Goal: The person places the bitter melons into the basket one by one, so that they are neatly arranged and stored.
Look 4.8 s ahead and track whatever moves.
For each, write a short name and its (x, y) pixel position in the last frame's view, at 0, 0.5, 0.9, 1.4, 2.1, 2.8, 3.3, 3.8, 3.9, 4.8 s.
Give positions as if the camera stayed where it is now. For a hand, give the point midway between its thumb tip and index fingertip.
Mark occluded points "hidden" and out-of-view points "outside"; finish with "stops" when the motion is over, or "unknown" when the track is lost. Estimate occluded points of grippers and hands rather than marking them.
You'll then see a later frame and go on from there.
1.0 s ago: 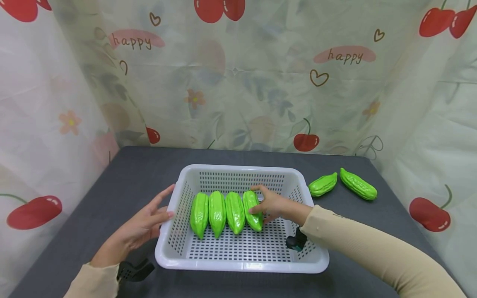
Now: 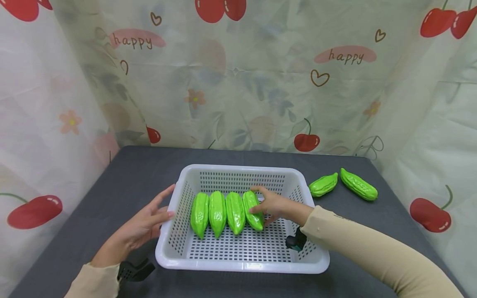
right hand: (250, 198) (250, 198) (250, 198) (250, 198) (252, 197) (256, 191) (271, 173) (301, 153) (305, 152) (337, 160)

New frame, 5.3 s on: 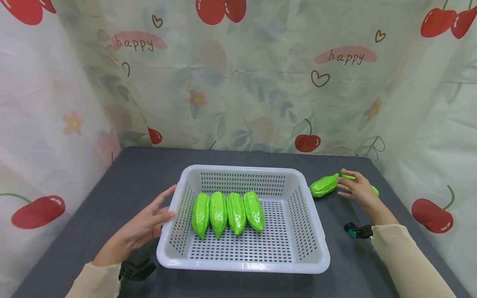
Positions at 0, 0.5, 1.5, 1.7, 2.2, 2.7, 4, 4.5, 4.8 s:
green bitter melon: (324, 186) (324, 186) (322, 185) (322, 186) (323, 186) (325, 187) (337, 173) (338, 168) (336, 165)
right hand: (335, 173) (332, 179) (321, 181) (321, 182) (322, 183) (325, 183) (341, 167) (349, 160) (347, 157)

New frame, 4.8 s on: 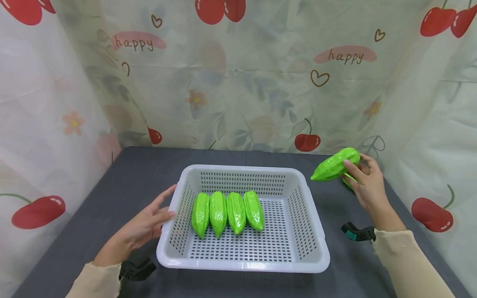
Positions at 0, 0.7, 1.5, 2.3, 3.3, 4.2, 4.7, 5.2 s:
green bitter melon: (336, 165) (324, 168) (302, 179) (279, 198) (270, 208) (269, 207) (270, 209) (271, 214)
right hand: (347, 157) (336, 156) (307, 164) (276, 182) (264, 192) (264, 194) (266, 196) (268, 200)

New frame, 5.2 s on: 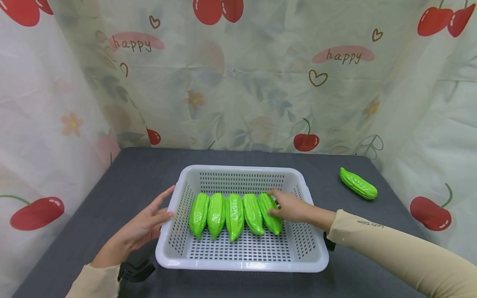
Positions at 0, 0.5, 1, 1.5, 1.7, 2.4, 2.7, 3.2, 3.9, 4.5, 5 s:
right hand: (267, 200) (266, 201) (266, 201) (266, 201) (266, 201) (265, 194) (265, 192) (268, 193) (297, 177) (344, 153) (370, 156)

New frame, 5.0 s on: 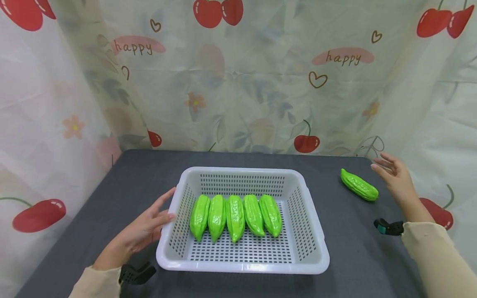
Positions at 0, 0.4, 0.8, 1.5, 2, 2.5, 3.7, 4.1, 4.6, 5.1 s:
green bitter melon: (360, 186) (360, 186) (360, 186) (360, 186) (358, 185) (356, 181) (335, 163) (327, 158) (312, 168) (301, 184)
right hand: (371, 158) (376, 171) (373, 181) (362, 187) (360, 187) (358, 177) (343, 157) (337, 152) (322, 159) (309, 173)

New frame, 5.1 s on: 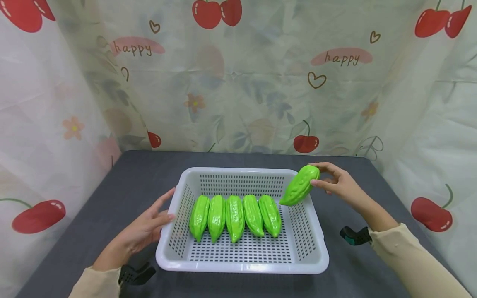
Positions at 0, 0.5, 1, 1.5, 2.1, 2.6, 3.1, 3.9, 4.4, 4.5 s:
green bitter melon: (300, 185) (295, 199) (291, 206) (289, 208) (289, 208) (288, 208) stops
right hand: (308, 173) (297, 185) (291, 191) (287, 191) (285, 193) (283, 191) (281, 192) (282, 195) stops

